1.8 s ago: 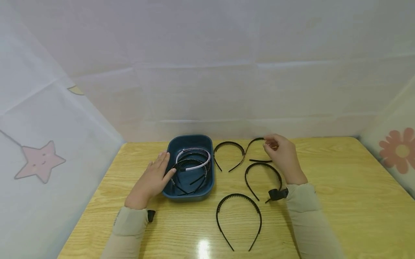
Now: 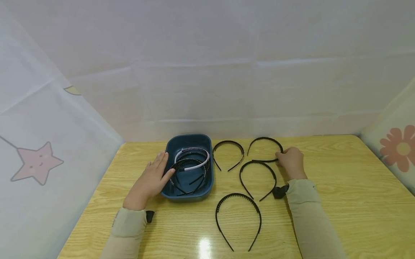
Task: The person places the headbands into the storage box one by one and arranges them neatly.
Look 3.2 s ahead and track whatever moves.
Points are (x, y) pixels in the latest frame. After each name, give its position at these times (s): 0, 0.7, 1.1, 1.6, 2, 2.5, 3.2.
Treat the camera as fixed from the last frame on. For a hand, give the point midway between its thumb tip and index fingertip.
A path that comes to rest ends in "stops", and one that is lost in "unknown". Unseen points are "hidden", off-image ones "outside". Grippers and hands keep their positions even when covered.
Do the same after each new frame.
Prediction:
black plastic headband: (265, 149) (269, 147) (265, 144) (255, 144) (245, 144) (233, 147) (219, 147)
right hand: (273, 156) (279, 149) (275, 145) (266, 143) (257, 141) (244, 143) (229, 144)

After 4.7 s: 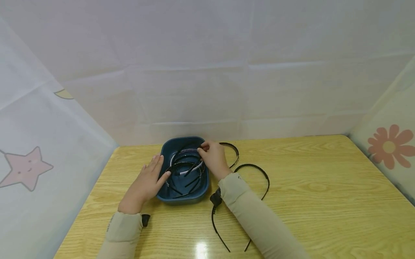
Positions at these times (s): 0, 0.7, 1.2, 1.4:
right hand: (193, 148) (193, 153) (207, 151) (214, 149)

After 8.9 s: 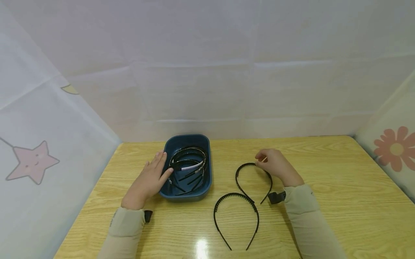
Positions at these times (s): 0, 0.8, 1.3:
right hand: (250, 161) (256, 168) (257, 167)

